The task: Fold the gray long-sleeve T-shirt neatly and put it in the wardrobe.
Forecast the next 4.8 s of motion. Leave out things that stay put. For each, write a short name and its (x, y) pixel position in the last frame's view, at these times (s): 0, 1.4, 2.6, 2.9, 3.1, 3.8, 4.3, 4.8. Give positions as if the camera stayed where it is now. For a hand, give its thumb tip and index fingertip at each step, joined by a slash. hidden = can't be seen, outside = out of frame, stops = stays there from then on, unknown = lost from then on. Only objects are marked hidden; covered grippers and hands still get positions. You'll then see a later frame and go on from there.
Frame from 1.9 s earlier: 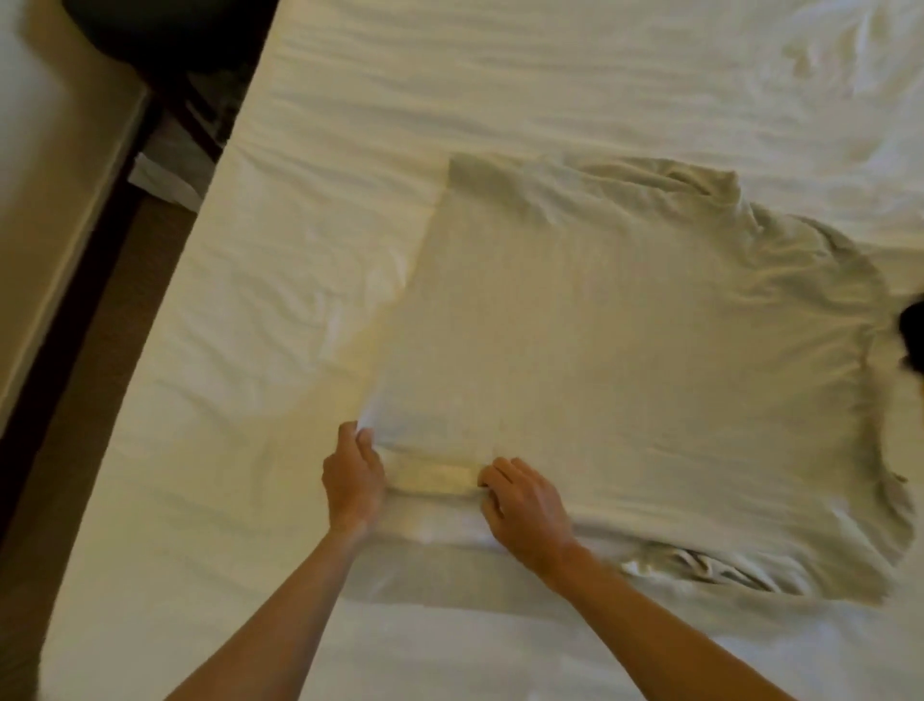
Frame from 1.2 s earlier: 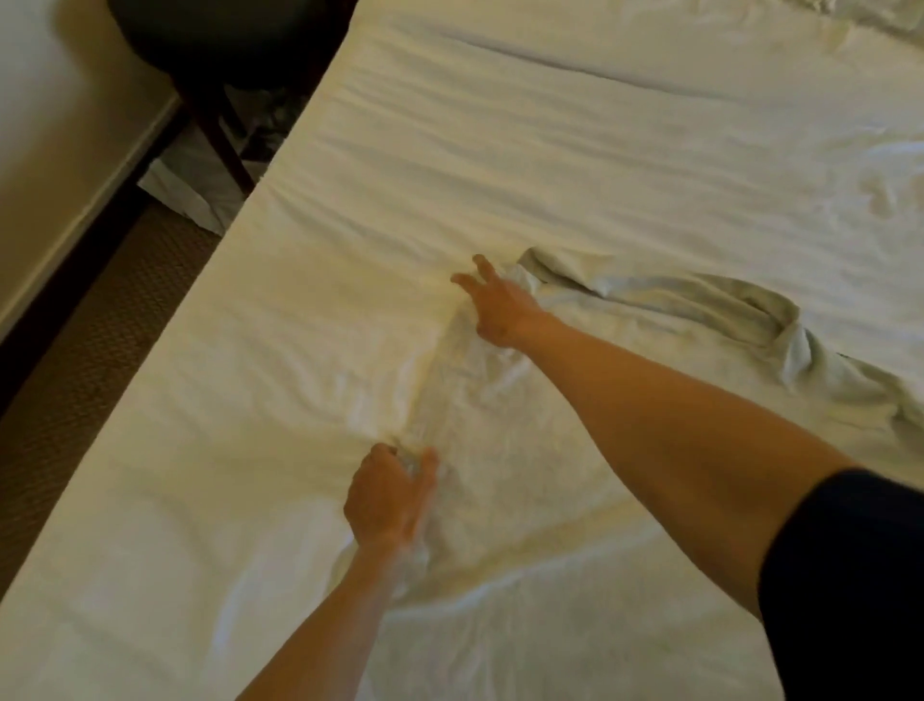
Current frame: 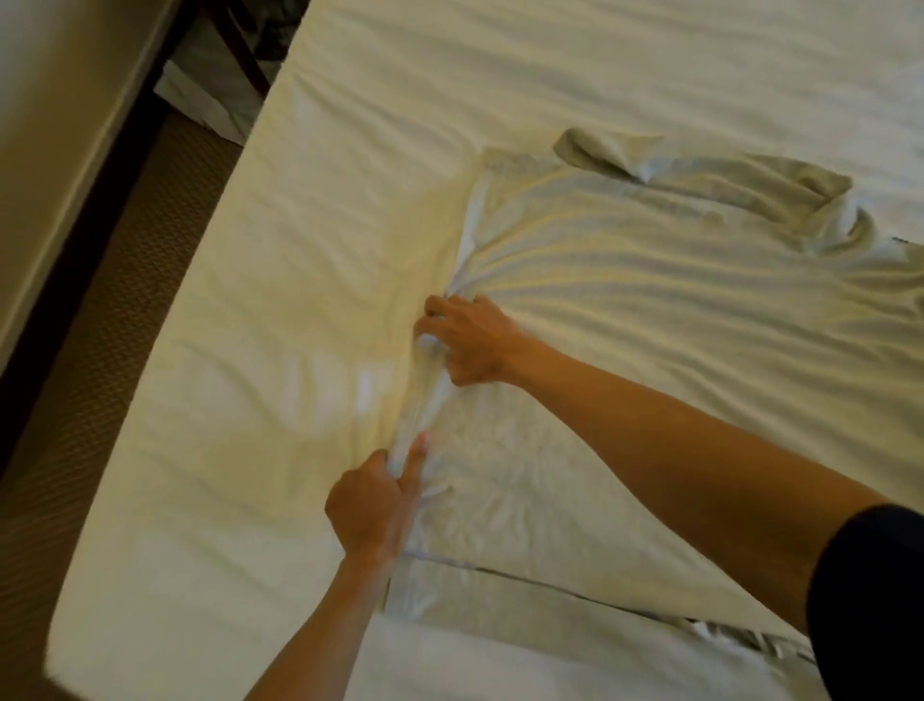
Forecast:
gray long-sleeve T-shirt: (679, 397) (709, 423) (709, 377) (709, 372) (721, 374) (722, 372) (720, 368) (734, 383)
left hand: (422, 439)/(395, 486) (714, 625)/(701, 612) (799, 569)/(813, 538) (824, 584)/(864, 559) (827, 585)/(870, 556) (819, 568)/(892, 547) (845, 571)/(886, 545) (814, 475)/(818, 425)
right hand: (452, 360)/(422, 332) outside/(841, 698) outside outside outside outside outside outside

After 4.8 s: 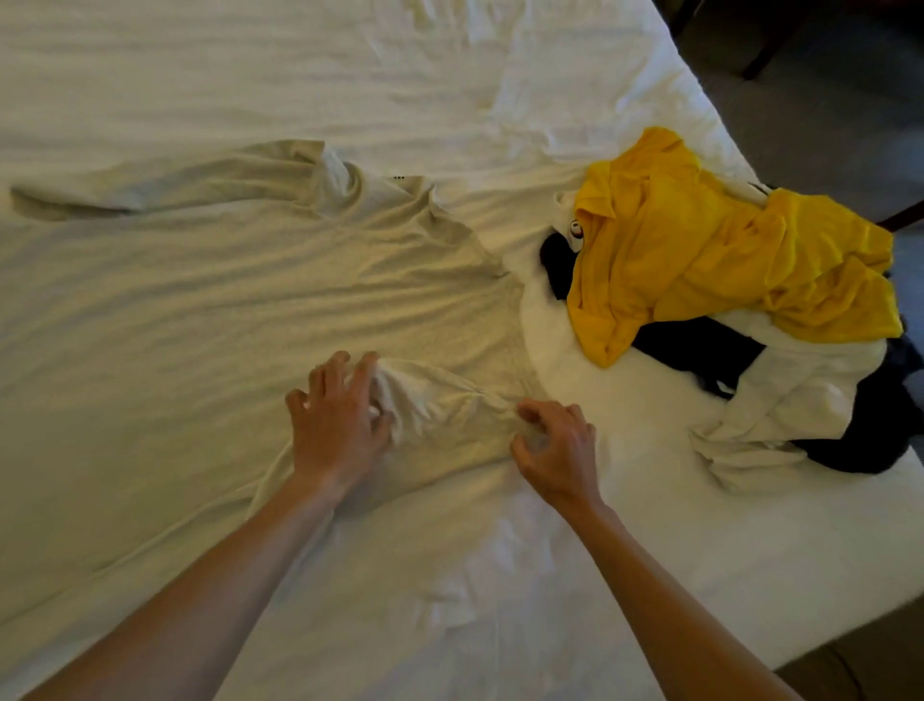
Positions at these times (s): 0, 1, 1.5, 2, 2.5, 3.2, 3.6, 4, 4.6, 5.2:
gray long-sleeve T-shirt: (238, 376) (232, 378) (187, 368) (200, 356) (205, 371) (210, 363) (212, 364) (227, 356) (240, 344) (227, 349)
left hand: (378, 414)/(367, 368) (52, 675)/(60, 610) outside outside (264, 595)/(239, 561) (258, 462)/(272, 457) (254, 411)/(251, 425) (212, 446)/(211, 456) (75, 499)/(69, 475) outside
right hand: (518, 441)/(518, 409) (195, 536)/(188, 501) (200, 466)/(194, 466) (235, 456)/(226, 446) (381, 414)/(375, 357) (481, 410)/(497, 370) (513, 401)/(526, 416) (363, 464)/(347, 440) (234, 489)/(222, 443) (196, 448)/(216, 429)

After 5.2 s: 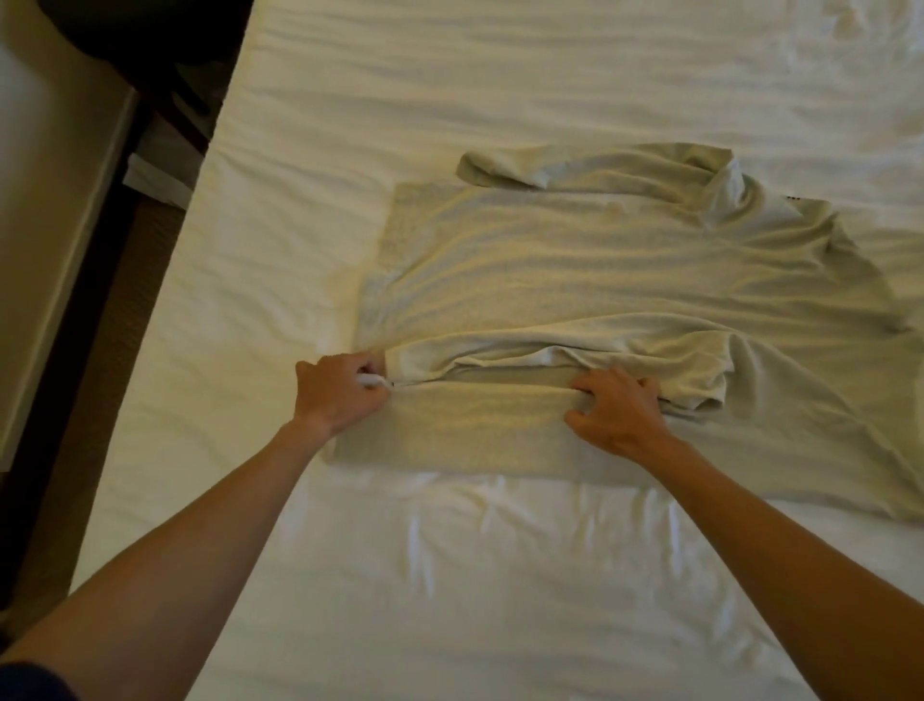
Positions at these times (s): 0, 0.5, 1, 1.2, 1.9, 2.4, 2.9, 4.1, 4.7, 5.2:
gray long-sleeve T-shirt: (628, 332) (608, 335) (633, 338) (629, 341) (623, 342) (637, 343) (634, 341) (629, 334) (578, 335) (585, 339)
left hand: (385, 382)/(372, 383) (550, 361)/(551, 338) (581, 304)/(597, 314) (531, 383)/(532, 401) (493, 376)/(520, 353) (401, 377)/(400, 367) (410, 421)/(419, 376) (375, 364)/(380, 349) (617, 443)/(621, 397) (539, 368)/(523, 332)
right hand: (568, 408)/(573, 395) (674, 452)/(697, 417) (706, 454)/(771, 417) (707, 455)/(754, 422) (706, 460)/(731, 431) (638, 488)/(657, 443) (590, 468)/(574, 434) (596, 369)/(594, 357) (797, 450)/(838, 424) (858, 443)/(899, 423)

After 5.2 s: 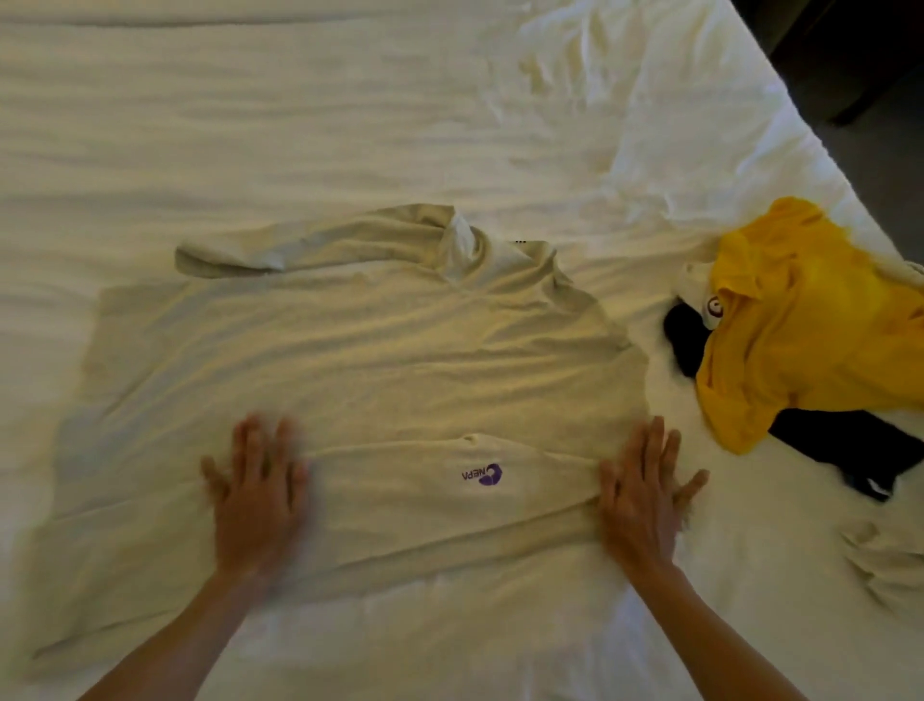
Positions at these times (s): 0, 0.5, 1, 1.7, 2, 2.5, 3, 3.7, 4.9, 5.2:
gray long-sleeve T-shirt: (346, 426) (360, 420) (359, 422) (376, 436) (413, 451) (401, 448) (410, 450) (415, 449) (392, 460) (395, 468)
left hand: (303, 471)/(285, 431) (389, 277)/(399, 265) (396, 333)/(400, 324) (367, 409)/(378, 385) (239, 375)/(246, 359) (84, 453)/(101, 434) (106, 538)/(101, 495) (108, 453)/(93, 417) (270, 418)/(278, 407) (277, 425)/(239, 430)
right hand: (610, 463)/(641, 430) (524, 259)/(518, 243) (541, 293)/(544, 279) (533, 379)/(529, 340) (367, 415)/(361, 384) (388, 409)/(386, 398) (397, 441)/(392, 424) (396, 434)/(403, 385) (556, 410)/(551, 405) (558, 417)/(552, 403)

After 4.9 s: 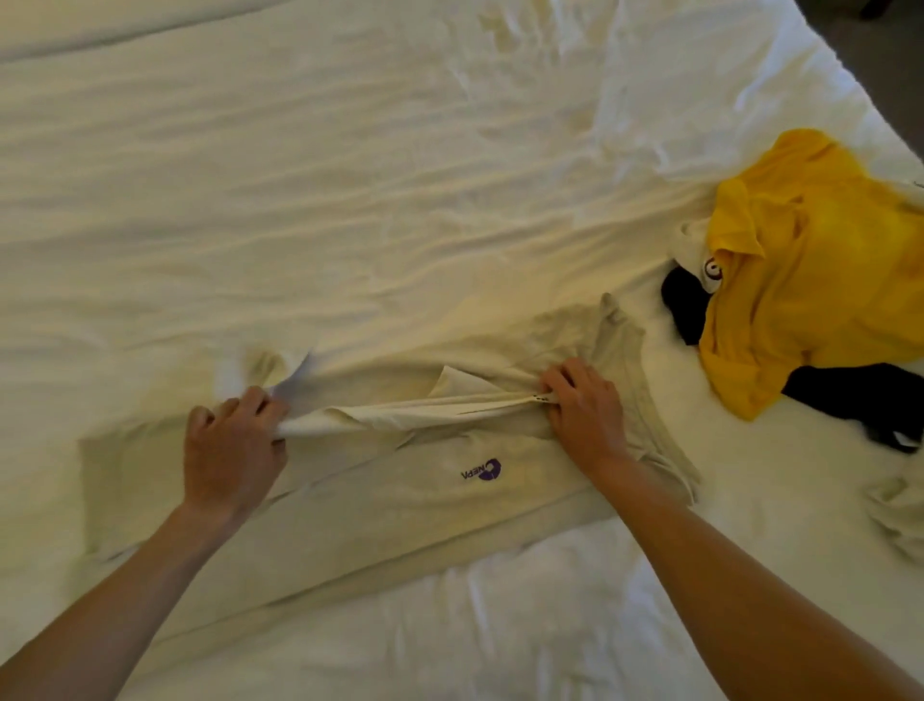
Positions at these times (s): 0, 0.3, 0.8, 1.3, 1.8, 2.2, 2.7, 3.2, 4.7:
gray long-sleeve T-shirt: (390, 470) (394, 476) (360, 478) (362, 468) (363, 483) (382, 474) (373, 479) (368, 477) (382, 479)
left hand: (264, 444)/(272, 430) (274, 449)/(239, 456) (523, 434)/(522, 403) (524, 424)/(529, 390) (489, 441)/(460, 404) (368, 456)/(380, 429) (413, 455)/(396, 470) (418, 379)/(420, 392) (131, 593)/(149, 574)
right hand: (553, 399)/(547, 393) (556, 404)/(548, 390) (532, 416)/(550, 390) (605, 310)/(602, 328) (579, 364)/(607, 345) (526, 422)/(502, 397) (523, 466)/(513, 448) (529, 448)/(515, 448) (449, 499)/(438, 491)

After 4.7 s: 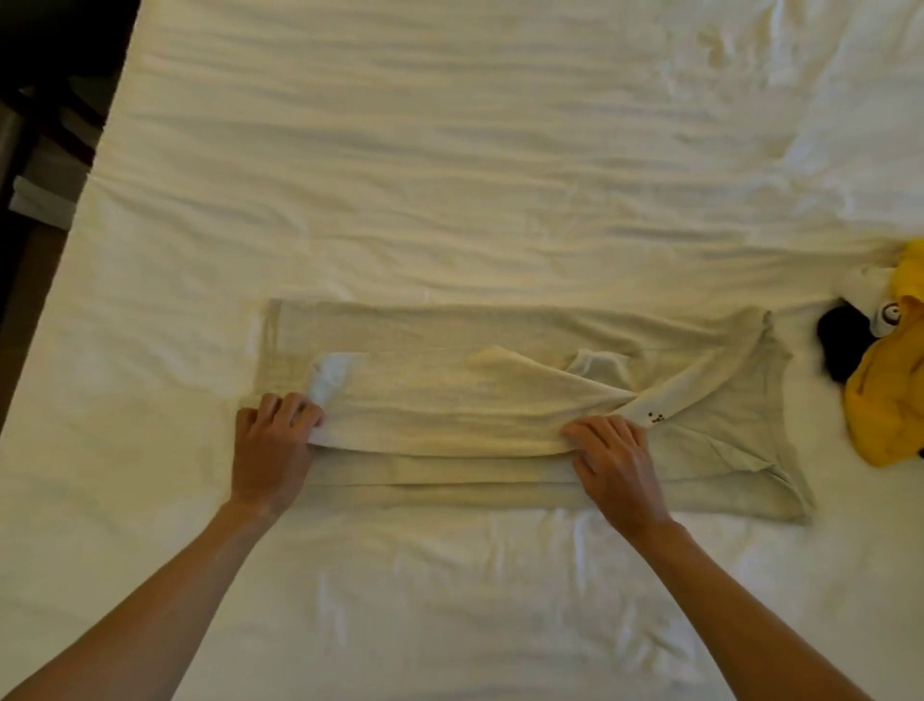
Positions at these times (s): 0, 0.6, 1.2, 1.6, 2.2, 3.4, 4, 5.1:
gray long-sleeve T-shirt: (527, 408) (528, 411) (496, 407) (537, 411) (507, 406) (600, 420) (608, 413) (559, 452)
left hand: (295, 433)/(311, 423) (296, 442)/(290, 409) (549, 421)/(533, 373) (400, 400)/(397, 358) (295, 351)/(304, 321) (489, 322)/(486, 316) (401, 363)/(428, 351) (466, 362)/(448, 363)
right hand: (580, 445)/(569, 436) (589, 462)/(585, 462) (662, 421)/(668, 390) (600, 414)/(605, 377) (351, 463)/(362, 410) (512, 468)/(508, 468) (388, 482)/(428, 474) (570, 539)/(584, 540)

